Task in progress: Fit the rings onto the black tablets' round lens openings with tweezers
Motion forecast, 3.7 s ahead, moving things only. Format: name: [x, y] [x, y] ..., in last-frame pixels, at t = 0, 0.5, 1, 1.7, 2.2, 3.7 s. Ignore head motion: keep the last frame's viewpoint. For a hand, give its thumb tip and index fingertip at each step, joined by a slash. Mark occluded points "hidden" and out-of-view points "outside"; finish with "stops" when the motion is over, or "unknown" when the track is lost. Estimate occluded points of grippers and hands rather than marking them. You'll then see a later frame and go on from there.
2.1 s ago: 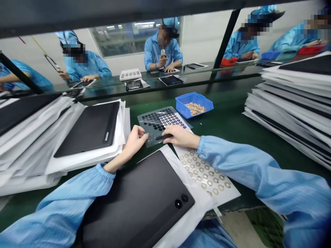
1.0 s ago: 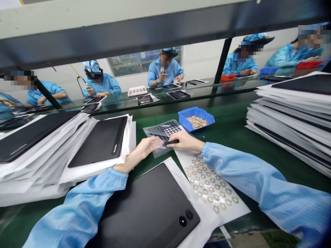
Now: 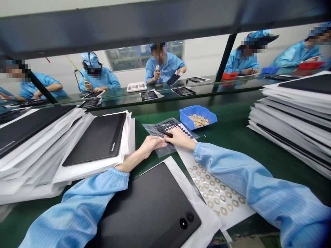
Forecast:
black tweezers: [165, 133] [186, 141] [202, 199] [198, 206] [230, 197] [163, 137]
black tablet on white wrap: [145, 209] [145, 209] [148, 221] [146, 221] [143, 221] [138, 230]
left hand: [165, 135]/[166, 137] [156, 143]/[147, 139] [169, 173]/[165, 166] [169, 173]/[167, 168] [175, 212]/[187, 211] [174, 204]/[181, 202]
right hand: [167, 138]/[167, 141] [181, 156]/[183, 160] [198, 214]/[196, 219] [194, 212]/[204, 221] [219, 195]/[213, 215] [155, 145]/[158, 143]

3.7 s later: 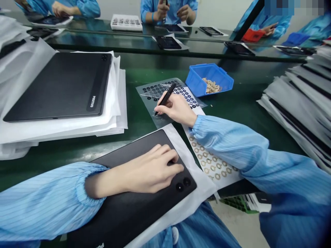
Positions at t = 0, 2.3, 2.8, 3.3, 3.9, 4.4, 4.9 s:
black tweezers: [165, 99] outside outside outside outside outside outside
black tablet on white wrap: [132, 193] hidden hidden hidden [52, 87] stops
stack of wrapped black tablets: [303, 110] outside outside outside [310, 126] [283, 139] [260, 131]
left hand: [172, 171]/[178, 169] [281, 85]/[272, 83] [303, 81]/[291, 85] [301, 83]/[288, 90] [275, 82]/[266, 88] [242, 81]/[237, 88] [243, 82]/[240, 88]
right hand: [153, 108]/[158, 107] outside outside outside outside [319, 182]/[320, 195] outside

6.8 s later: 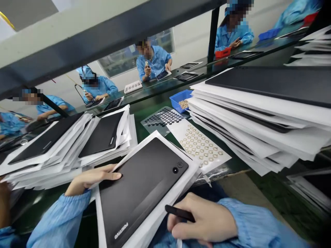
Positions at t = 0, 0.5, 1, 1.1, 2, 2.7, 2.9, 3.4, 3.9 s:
black tweezers: [180, 214] [211, 127] [193, 128] [193, 128] [200, 147] [199, 146] [200, 146] [207, 149] [207, 150]
black tablet on white wrap: [141, 187] [142, 181] [146, 175] [146, 175] [143, 168] [142, 169] [142, 168] [141, 170] [141, 171]
left hand: [121, 173]/[124, 171] [175, 142]/[176, 141] [177, 142]/[178, 148] [177, 142]/[178, 148] [164, 173]/[182, 170] [164, 170]/[182, 170] [164, 171]/[182, 165] [170, 179]/[185, 165] [168, 172]/[183, 164]
right hand: [173, 238]/[176, 236] [195, 128]/[199, 133] [183, 129]/[189, 133] [182, 129]/[188, 133] [191, 146]/[195, 153] [189, 146]/[193, 153] [189, 148]/[193, 154] [194, 153]/[193, 152] [193, 156]/[193, 153]

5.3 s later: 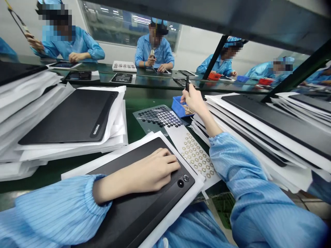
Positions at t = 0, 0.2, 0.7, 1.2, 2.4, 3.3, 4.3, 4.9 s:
black tweezers: [187, 85] [178, 99] [153, 112] [148, 111] [154, 103] [199, 165] [230, 184] [228, 181]
black tablet on white wrap: [134, 196] [132, 194] [138, 189] [138, 189] [138, 189] [128, 188] [133, 179] [132, 179]
left hand: [171, 173]/[178, 176] [156, 142]/[162, 143] [141, 121]/[136, 117] [143, 115]/[140, 115] unknown
right hand: [184, 92]/[181, 92] [175, 101]/[175, 104] [147, 116]/[148, 115] [146, 116]/[146, 113] [150, 112]/[152, 115] [192, 179]/[191, 181] [200, 174]/[200, 177] [197, 173]/[202, 180]

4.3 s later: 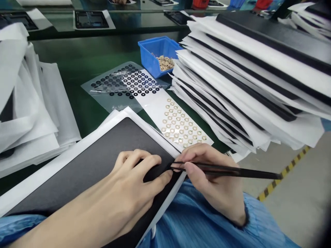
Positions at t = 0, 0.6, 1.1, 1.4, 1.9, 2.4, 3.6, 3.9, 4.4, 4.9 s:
black tweezers: [227, 171] [225, 168] [225, 167] [223, 164] [221, 161] [216, 154] [185, 84] [116, 80] [153, 113] [152, 123]
black tablet on white wrap: [101, 183] [101, 182] [101, 183] [101, 183] [100, 184] [100, 183] [106, 199] [105, 205] [109, 203] [113, 199]
left hand: [150, 184]/[177, 174] [151, 183]/[170, 176] [149, 184]/[171, 176] [150, 185]/[171, 178] [150, 182]/[172, 174] [151, 183]/[172, 175] [155, 184]/[152, 188] [157, 185]/[155, 186] [124, 130]/[115, 122] [121, 126]/[110, 124]
right hand: [184, 161]/[184, 166] [180, 160]/[187, 171] [180, 160]/[188, 172] [179, 162]/[187, 172] [179, 162]/[186, 172] [179, 164]/[181, 162] [147, 106]/[157, 112] [103, 91]/[112, 94] [144, 118]/[158, 123] [145, 130]/[157, 133]

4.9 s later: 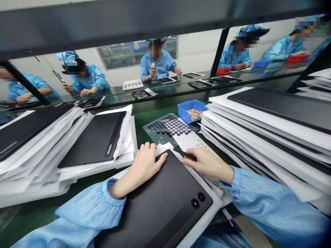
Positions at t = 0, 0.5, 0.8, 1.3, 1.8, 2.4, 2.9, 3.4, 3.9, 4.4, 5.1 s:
black tweezers: [186, 155] [185, 152] [212, 141] [238, 154] [213, 145] [230, 167] [230, 170] [232, 170] [245, 179] [246, 180] [238, 169]
black tablet on white wrap: [155, 207] [161, 200] [122, 145] [95, 133] [106, 129] stops
black tablet on white wrap: hidden hidden [158, 206] [158, 206] [158, 206] [161, 203] [152, 186] [152, 184] [153, 183] [154, 184] [154, 198]
left hand: [165, 153]/[157, 151] [165, 150]/[159, 155] [88, 89]/[94, 98] [116, 110]/[107, 113] [195, 168]/[195, 163] [193, 174]/[194, 165] [194, 204]/[206, 197] [196, 203]/[207, 197] [197, 205]/[206, 188] [198, 199]/[205, 187] [195, 197]/[195, 179]
right hand: [181, 159]/[190, 164] [177, 153]/[185, 160] [199, 143]/[201, 157] [227, 144]/[220, 162] [201, 144]/[204, 149] [220, 161]/[220, 170] [219, 167]/[222, 174] [218, 167]/[222, 175] [219, 178]/[222, 178] [223, 180]/[225, 177] [216, 173]/[218, 176]

